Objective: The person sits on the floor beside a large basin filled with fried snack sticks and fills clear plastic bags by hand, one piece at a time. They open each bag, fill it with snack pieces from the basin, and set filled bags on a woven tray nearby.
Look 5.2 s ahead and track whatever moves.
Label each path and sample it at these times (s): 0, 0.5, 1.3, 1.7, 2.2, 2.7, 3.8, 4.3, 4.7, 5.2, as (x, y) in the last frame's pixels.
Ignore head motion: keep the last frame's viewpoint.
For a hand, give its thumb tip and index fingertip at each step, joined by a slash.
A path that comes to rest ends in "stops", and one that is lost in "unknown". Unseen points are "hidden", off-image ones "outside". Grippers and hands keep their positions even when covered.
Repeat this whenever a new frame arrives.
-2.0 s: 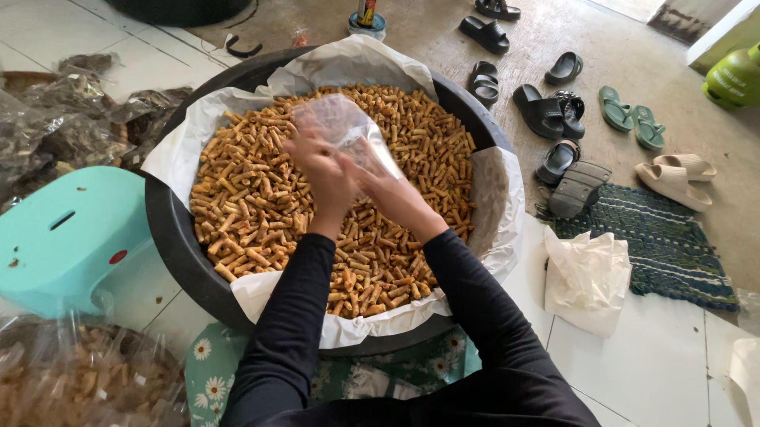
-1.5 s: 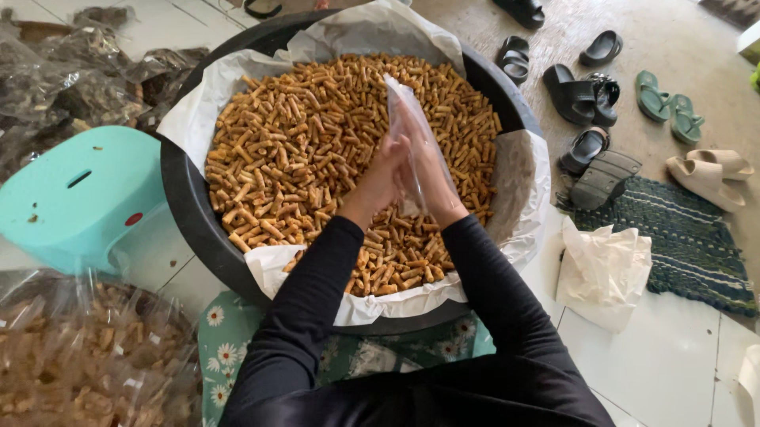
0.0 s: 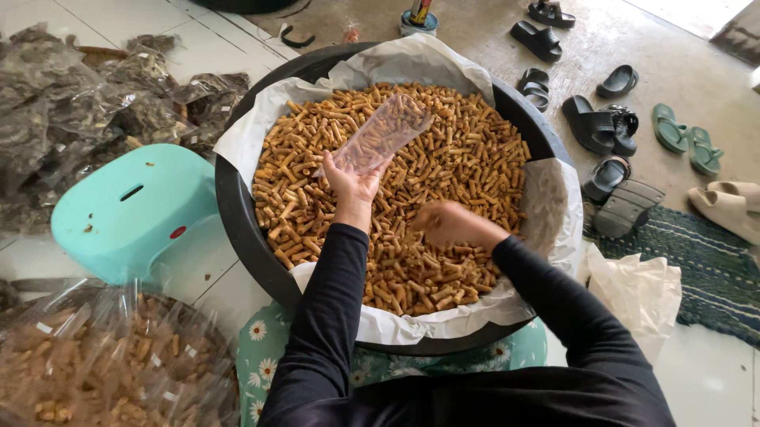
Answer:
clear plastic bag: (380, 136) (386, 134) (385, 135) (378, 134) (394, 143) (375, 162) outside outside hidden hidden
stack of empty plastic bags: hidden hidden hidden hidden hidden hidden (426, 421) (426, 421) outside outside
handful of snack sticks: (424, 222) (419, 92) (365, 154) (360, 155) (373, 164) hidden hidden hidden hidden hidden
handful of snack sticks: hidden hidden hidden (435, 270) (438, 105) hidden hidden hidden hidden hidden
left hand: (325, 151)/(351, 145) (334, 154)/(363, 141) (323, 150)/(355, 135) (320, 154)/(351, 137) (335, 156)/(364, 145) (319, 149)/(355, 131) outside outside outside/(467, 389) outside
right hand: (427, 236)/(416, 228) (396, 83)/(412, 73) (446, 315)/(410, 277) (450, 287)/(428, 269) (440, 129)/(427, 103) (447, 152)/(451, 145) (460, 255)/(458, 245) (462, 259)/(450, 248) (453, 260)/(453, 251) (452, 262)/(447, 247)

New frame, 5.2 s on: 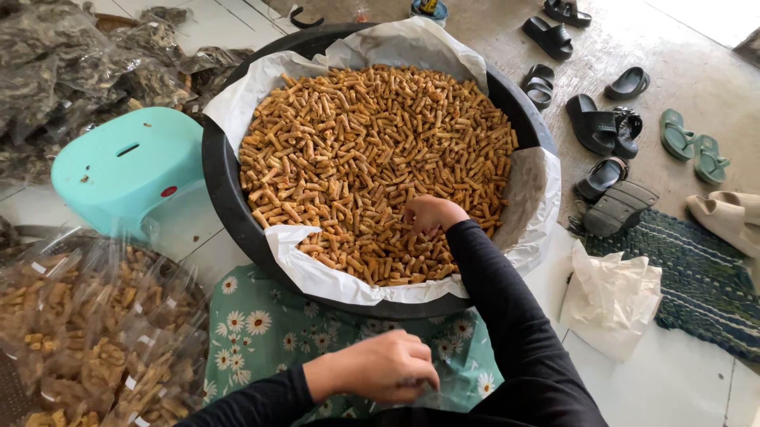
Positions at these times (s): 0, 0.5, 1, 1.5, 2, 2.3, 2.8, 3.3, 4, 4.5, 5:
clear plastic bag: hidden hidden hidden hidden hidden (359, 185) (385, 146) (398, 143) (380, 139) (346, 133) (341, 118)
left hand: (413, 389)/(425, 385) (411, 415)/(427, 408) (413, 421)/(429, 416) (372, 417)/(388, 414) (330, 366)/(347, 365) (328, 150)/(326, 148) (378, 121)/(375, 121) (404, 177)/(380, 144) (369, 126)/(392, 130) (322, 104)/(317, 88) (273, 118)/(316, 108)
right hand: (414, 236)/(413, 222) (412, 234)/(409, 218) (410, 234)/(408, 219) (408, 235)/(407, 220) (405, 231)/(405, 219) (403, 215)/(403, 199) (424, 136)/(428, 128) (401, 152)/(399, 143) (374, 173)/(363, 143) (362, 179)/(349, 159) (389, 243)/(407, 222)

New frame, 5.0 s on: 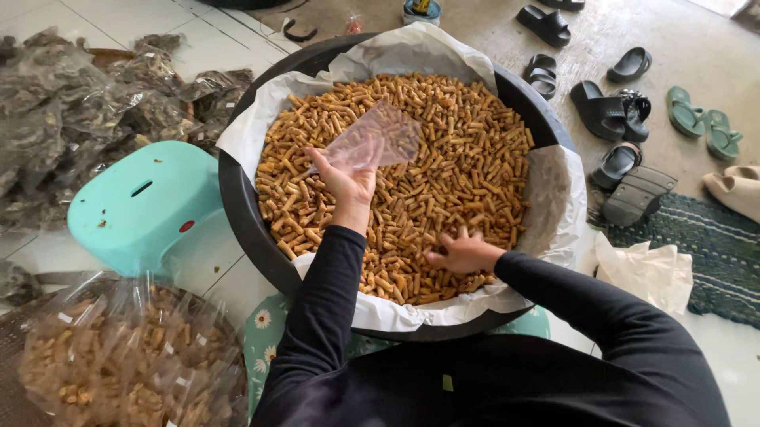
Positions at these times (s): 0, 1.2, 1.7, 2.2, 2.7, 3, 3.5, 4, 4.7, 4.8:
clear plastic bag: (370, 140) (385, 142) (376, 137) (375, 139) (372, 133) (380, 137) (380, 142) (386, 156) (356, 141) (351, 142)
handful of snack sticks: hidden (417, 91) (367, 152) (357, 149) (354, 157) (359, 164) hidden hidden hidden hidden
handful of snack sticks: hidden hidden hidden hidden (417, 267) (452, 141) (370, 152) hidden hidden hidden
left hand: (305, 149)/(342, 132) (323, 158)/(364, 148) (310, 159)/(356, 136) (309, 152)/(349, 148) (302, 157)/(341, 176) (312, 162)/(347, 179) (315, 155)/(356, 131) (352, 137)/(362, 140) (317, 137)/(325, 134) (310, 137)/(321, 138)
right hand: (428, 261)/(441, 235) (398, 98)/(408, 81) (444, 104)/(438, 112) (426, 296)/(377, 268) (433, 280)/(408, 262) (449, 156)/(446, 157) (428, 106)/(430, 98) (432, 188)/(434, 178) (439, 188)/(441, 178) (440, 187)/(442, 178)

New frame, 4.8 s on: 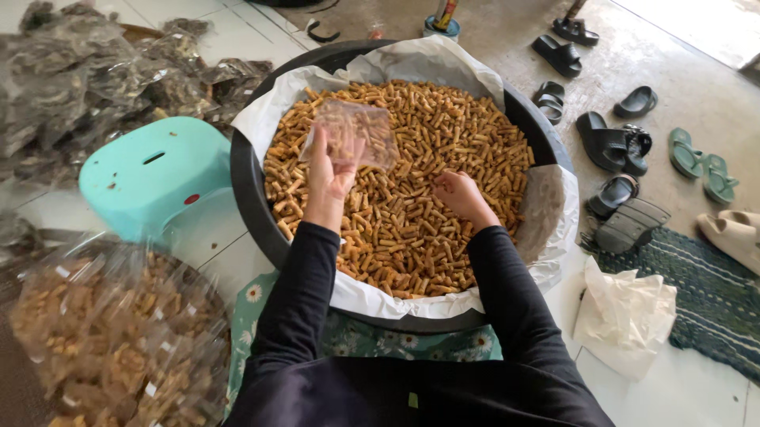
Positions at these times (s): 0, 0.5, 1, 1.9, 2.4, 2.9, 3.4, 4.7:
clear plastic bag: (351, 134) (40, 305) outside (51, 400) (51, 400) hidden hidden hidden
stack of empty plastic bags: hidden hidden hidden (407, 375) (388, 383) (389, 381) (400, 369) (380, 368)
left hand: (314, 124)/(324, 127) outside outside (386, 388)/(393, 363) (431, 378)/(434, 359) (453, 386)/(450, 375) (379, 380)/(391, 359) (405, 104)/(403, 92)
right hand: (433, 189)/(436, 181) (440, 194)/(441, 186) (430, 203)/(431, 193) (424, 206)/(425, 197) (424, 206)/(424, 196) (421, 214)/(421, 203) (421, 215)/(421, 206) (443, 170)/(447, 160)

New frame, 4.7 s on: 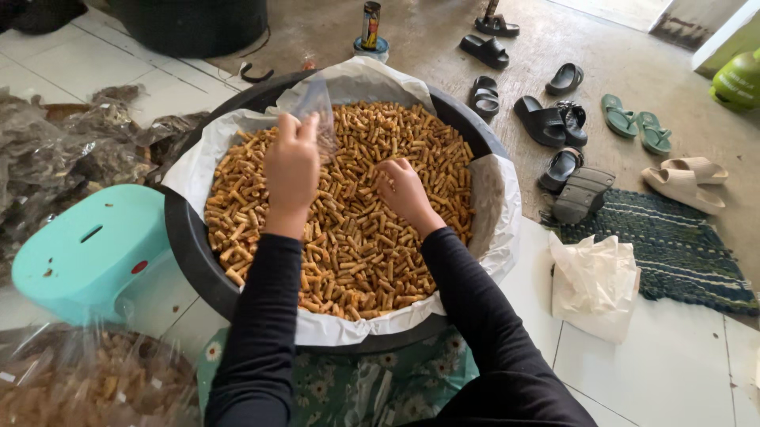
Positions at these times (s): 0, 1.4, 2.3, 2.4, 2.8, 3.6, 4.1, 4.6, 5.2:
clear plastic bag: (312, 116) (273, 164) (323, 165) (322, 164) (322, 163) (312, 157) (314, 155) (326, 171) (322, 160)
handful of snack sticks: hidden hidden hidden hidden hidden (358, 134) (309, 171) (302, 166) (301, 180)
handful of snack sticks: hidden hidden hidden hidden hidden hidden hidden (379, 260) (360, 155)
left hand: (314, 124)/(310, 113) (229, 149)/(206, 155) (262, 162)/(285, 162) (263, 163)/(287, 161) (262, 164)/(288, 163) (254, 175)/(280, 175) (262, 177)/(292, 162) (275, 166)/(292, 153) (267, 179)/(288, 165)
right hand: (377, 179)/(378, 168) (343, 186)/(339, 166) (320, 237)/(321, 201) (323, 250)/(321, 213) (339, 267)/(327, 234) (355, 148)/(362, 141) (327, 106)/(324, 107) (395, 273)/(376, 257) (359, 162)/(358, 158)

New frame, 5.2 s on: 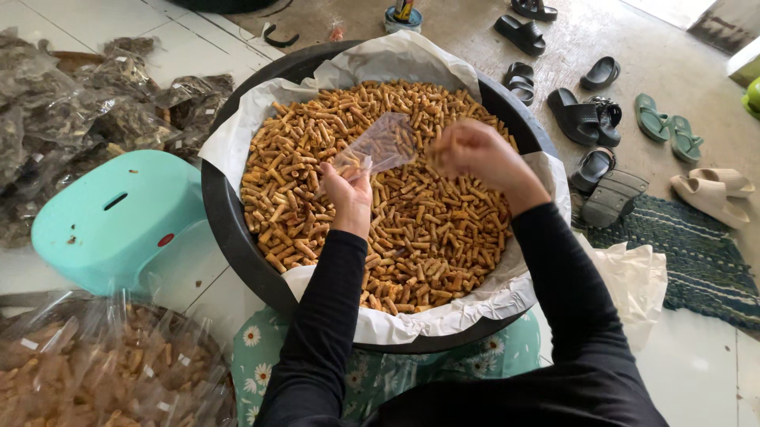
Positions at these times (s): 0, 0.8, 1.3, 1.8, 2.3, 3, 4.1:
clear plastic bag: (375, 147) (365, 145) outside outside outside hidden hidden
handful of snack sticks: (442, 152) (366, 155) hidden hidden hidden hidden hidden
left hand: (317, 162)/(338, 149) (336, 144)/(340, 137) outside outside outside outside/(447, 371) (372, 144)/(376, 138)
right hand: (439, 159)/(438, 155) (436, 193)/(438, 181) (425, 204)/(425, 193) (424, 214)/(419, 196) (425, 220)/(420, 201) (425, 218)/(424, 198) (424, 208)/(420, 189)

